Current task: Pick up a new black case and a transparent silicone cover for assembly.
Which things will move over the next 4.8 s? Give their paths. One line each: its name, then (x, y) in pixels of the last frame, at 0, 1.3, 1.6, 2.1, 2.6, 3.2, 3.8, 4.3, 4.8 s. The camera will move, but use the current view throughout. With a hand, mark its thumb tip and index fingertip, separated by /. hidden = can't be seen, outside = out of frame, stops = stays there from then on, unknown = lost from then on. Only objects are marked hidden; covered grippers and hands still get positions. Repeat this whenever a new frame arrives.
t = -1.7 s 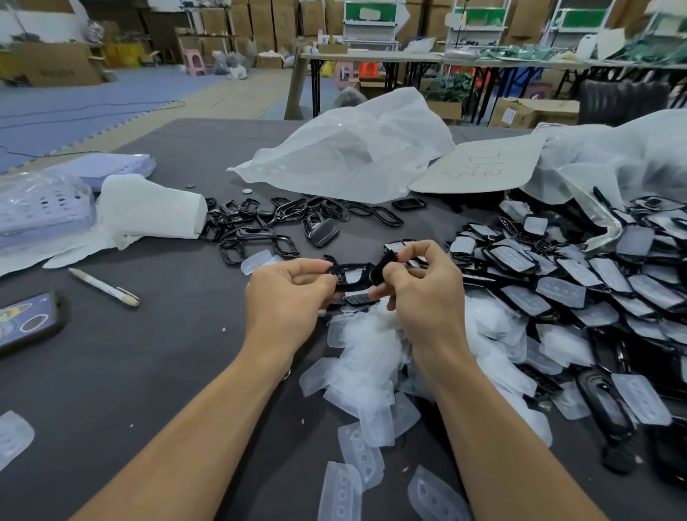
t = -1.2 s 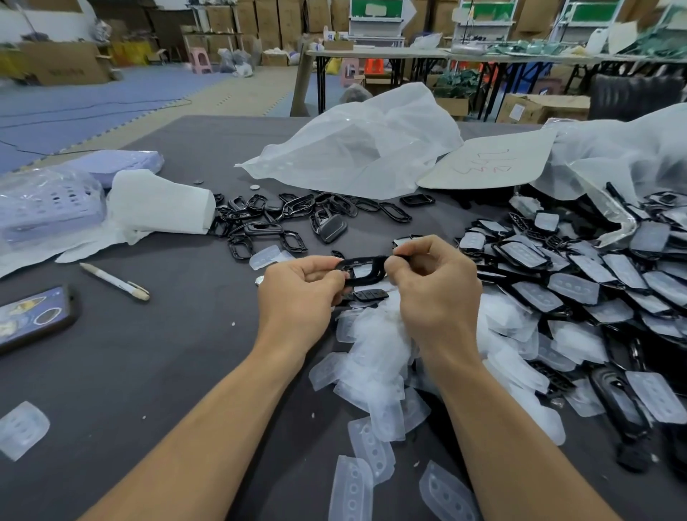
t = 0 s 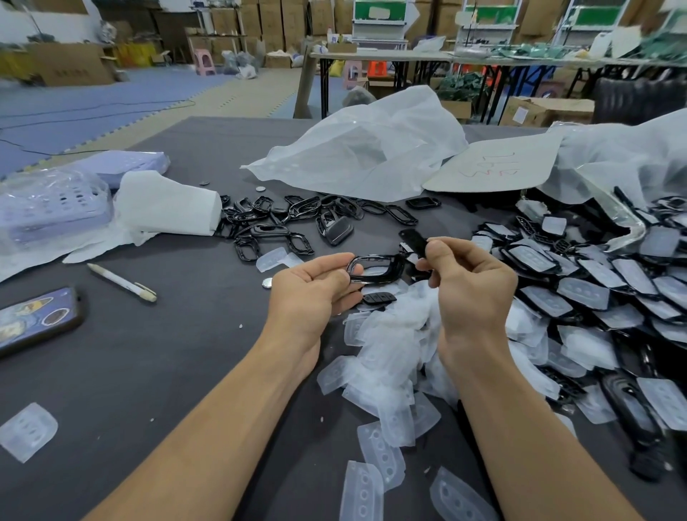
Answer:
black key case frame: (376, 267) (368, 281) (363, 276) (355, 276) (327, 267) (337, 270) (337, 270) (346, 280) (350, 284)
black button insert: (413, 242) (372, 282) (365, 276) (357, 276) (329, 267) (338, 270) (338, 270) (347, 280) (351, 284)
transparent silicone cover: hidden hidden hidden hidden (357, 320) (363, 307) (369, 278) (393, 263) (386, 267)
left hand: (345, 276)/(352, 259) (359, 291)/(360, 262) (351, 288)/(353, 268) (346, 276)/(358, 272) (311, 261)/(329, 259) (320, 265)/(337, 260) (322, 264)/(337, 258) (332, 269)/(351, 263) (338, 271)/(356, 267)
right hand: (429, 244)/(429, 245) (384, 267)/(383, 278) (374, 264)/(381, 262) (378, 263)/(374, 272) (338, 330)/(356, 321) (351, 291)/(356, 290) (372, 276)/(367, 267) (381, 261)/(387, 266) (377, 273)/(373, 253)

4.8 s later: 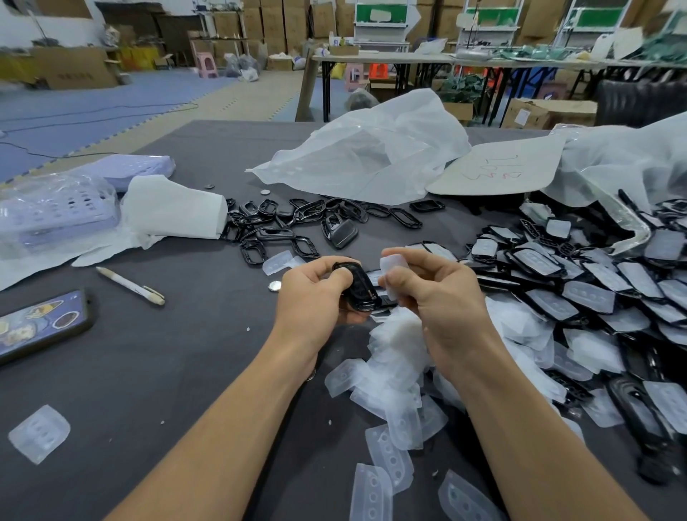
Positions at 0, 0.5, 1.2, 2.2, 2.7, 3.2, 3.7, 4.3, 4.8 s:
black key case frame: (356, 287) (363, 294) (375, 290) (370, 291) (376, 294) (373, 284) stops
black button insert: (357, 287) (365, 294) (375, 290) (370, 291) (376, 294) (371, 284) stops
transparent silicone cover: (393, 271) (390, 280) (376, 285) (367, 290) (374, 291) (370, 283) stops
left hand: (345, 275)/(362, 271) (351, 278)/(371, 273) (361, 296)/(386, 276) (360, 284)/(377, 282) (364, 282)/(374, 277) (353, 275)/(361, 270) (355, 282)/(360, 277) (358, 290)/(374, 283) (359, 294)/(372, 288)
right hand: (383, 276)/(380, 257) (380, 263)/(385, 264) (369, 272)/(384, 280) (379, 284)/(379, 289) (375, 284)/(373, 288) (379, 285)/(377, 273) (391, 274)/(383, 268) (385, 277)/(380, 274) (383, 279)/(376, 272)

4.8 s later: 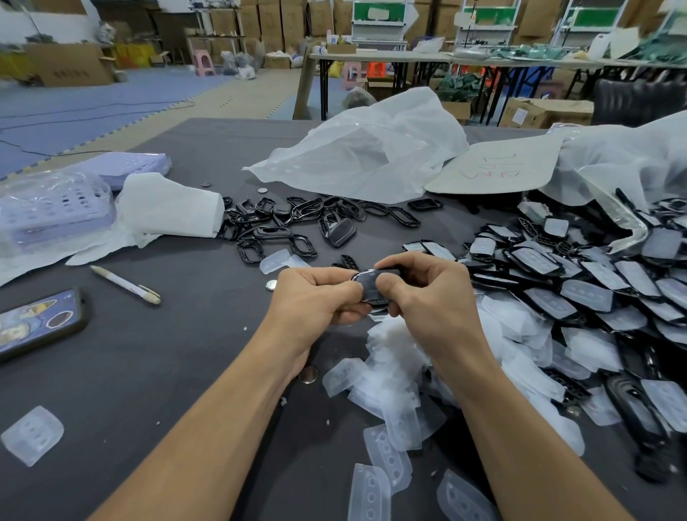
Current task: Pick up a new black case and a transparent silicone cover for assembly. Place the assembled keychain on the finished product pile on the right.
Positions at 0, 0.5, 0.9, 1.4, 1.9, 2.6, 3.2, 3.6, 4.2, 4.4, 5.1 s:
black key case frame: (375, 286) (374, 287) (376, 287) (376, 285) (373, 288) (378, 282) (376, 286) (374, 285) (536, 252) stops
transparent silicone cover: (369, 286) (371, 287) (374, 287) (374, 285) (372, 287) (375, 282) (373, 286) (371, 284) (535, 250) stops
left hand: (357, 293)/(370, 288) (359, 291)/(373, 288) (356, 292)/(368, 286) (352, 289)/(366, 282) (356, 299)/(370, 302) (357, 294)/(374, 296) (353, 300)/(362, 307) (356, 294)/(371, 293) (360, 281)/(361, 277) (343, 277)/(357, 264) (334, 244)/(328, 207)
right hand: (381, 279)/(374, 271) (380, 278)/(375, 274) (388, 274)/(378, 273) (383, 290)/(374, 267) (382, 298)/(374, 279) (391, 279)/(383, 270) (386, 285)/(379, 274) (376, 285)/(375, 262) (498, 256)/(552, 221) (432, 275)/(431, 242) (385, 299)/(368, 292)

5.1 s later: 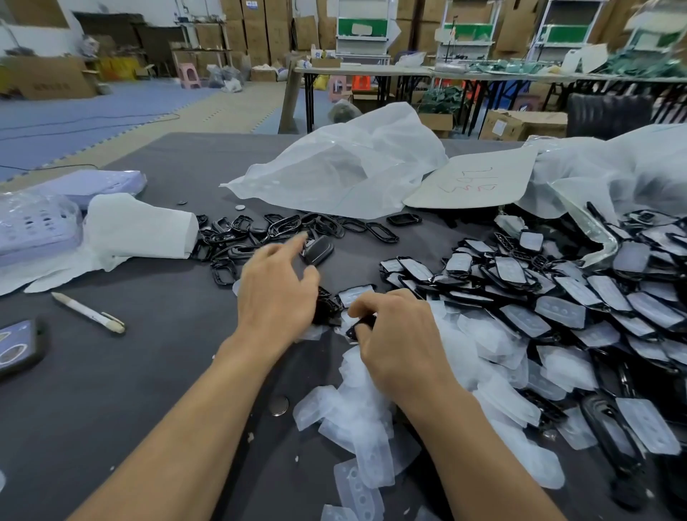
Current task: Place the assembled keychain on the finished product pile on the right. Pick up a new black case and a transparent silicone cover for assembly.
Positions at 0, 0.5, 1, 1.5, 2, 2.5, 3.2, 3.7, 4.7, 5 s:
black key case frame: (278, 263) (279, 261) (293, 242) (313, 295) (325, 298) (338, 314) (339, 310) (350, 311) (303, 313) (297, 315)
black button insert: (360, 325) (369, 297) (369, 303) (348, 299) (352, 294) (347, 310) (345, 305) (351, 308) (302, 312) (296, 314)
left hand: (309, 265)/(303, 227) (285, 274)/(270, 235) (291, 259)/(304, 243) (306, 301)/(320, 293) (309, 317)/(340, 291) (320, 317)/(341, 301) (335, 313)/(327, 296) (344, 318)/(354, 305) (314, 321)/(298, 289) (301, 322)/(304, 294)
right hand: (361, 322)/(344, 315) (379, 299)/(359, 267) (370, 303)/(367, 299) (363, 302)/(364, 293) (371, 287)/(366, 299) (362, 298)/(363, 312) (356, 302)/(349, 313) (358, 309)/(353, 313) (354, 322)/(347, 300) (351, 322)/(345, 323)

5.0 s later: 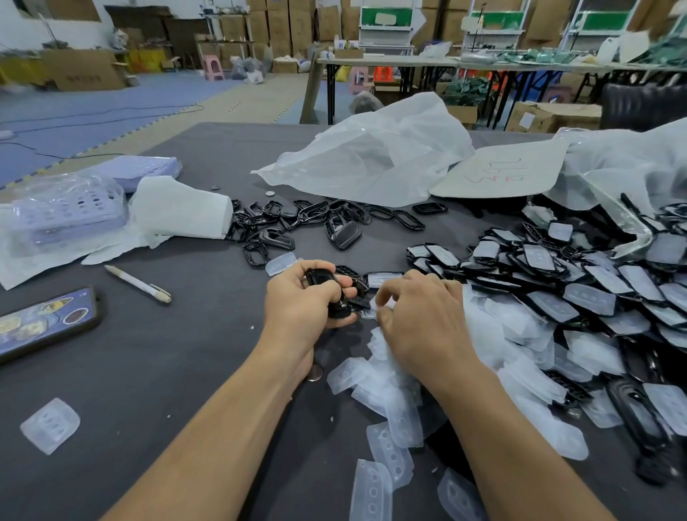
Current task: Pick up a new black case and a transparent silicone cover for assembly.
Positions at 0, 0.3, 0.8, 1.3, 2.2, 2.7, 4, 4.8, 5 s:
black key case frame: (327, 292) (328, 293) (321, 294) (324, 294) (342, 298) (344, 298) (357, 313) (362, 305) (368, 306)
black button insert: (327, 290) (328, 290) (321, 292) (324, 292) (342, 296) (344, 295) (357, 308) (362, 303) (368, 305)
transparent silicone cover: hidden (382, 286) (379, 298) (378, 287) (368, 282) (388, 277) (387, 286) (370, 314) (370, 305)
left hand: (332, 299)/(336, 272) (333, 298)/(335, 272) (327, 302)/(328, 276) (329, 303)/(332, 275) (353, 315)/(371, 291) (356, 308)/(367, 270) (367, 325)/(392, 292) (376, 309)/(396, 292) (369, 323)/(398, 290)
right hand: (379, 300)/(372, 301) (400, 272)/(391, 280) (391, 306)/(373, 310) (401, 268)/(392, 286) (388, 288)/(387, 261) (407, 267)/(410, 255) (399, 282)/(395, 264) (368, 295)/(369, 292) (365, 285)/(368, 285)

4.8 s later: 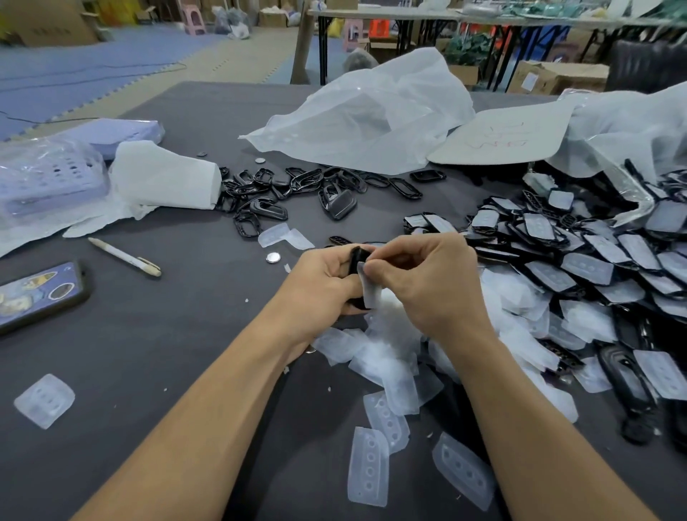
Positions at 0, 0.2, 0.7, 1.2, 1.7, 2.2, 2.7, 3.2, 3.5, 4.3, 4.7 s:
black key case frame: (360, 276) (366, 277) (360, 265) (359, 255) (360, 259) (361, 264) (360, 260) (365, 261) (362, 260) (364, 266) (365, 268)
black button insert: (360, 274) (366, 276) (360, 264) (358, 254) (359, 258) (360, 264) (359, 260) (363, 261) (360, 260) (363, 266) (365, 268)
transparent silicone cover: (368, 285) (368, 276) (358, 259) (354, 252) (356, 257) (357, 263) (358, 259) (362, 261) (359, 260) (362, 266) (364, 268)
left hand: (374, 279)/(394, 262) (367, 294)/(396, 260) (360, 278)/(382, 249) (348, 252)/(362, 234) (348, 257)/(360, 242) (342, 262)/(355, 256) (345, 265)/(358, 254) (347, 262)/(359, 265) (345, 260)/(353, 260) (354, 245)/(362, 251) (353, 257)/(364, 260)
right hand: (366, 266)/(367, 262) (364, 256)/(367, 255) (374, 231)/(386, 260) (370, 254)/(370, 256) (368, 251)/(367, 260) (368, 248)/(364, 260) (373, 254)/(367, 253) (377, 253)/(368, 251) (372, 252)/(365, 250) (377, 256)/(363, 257) (371, 255)/(364, 260)

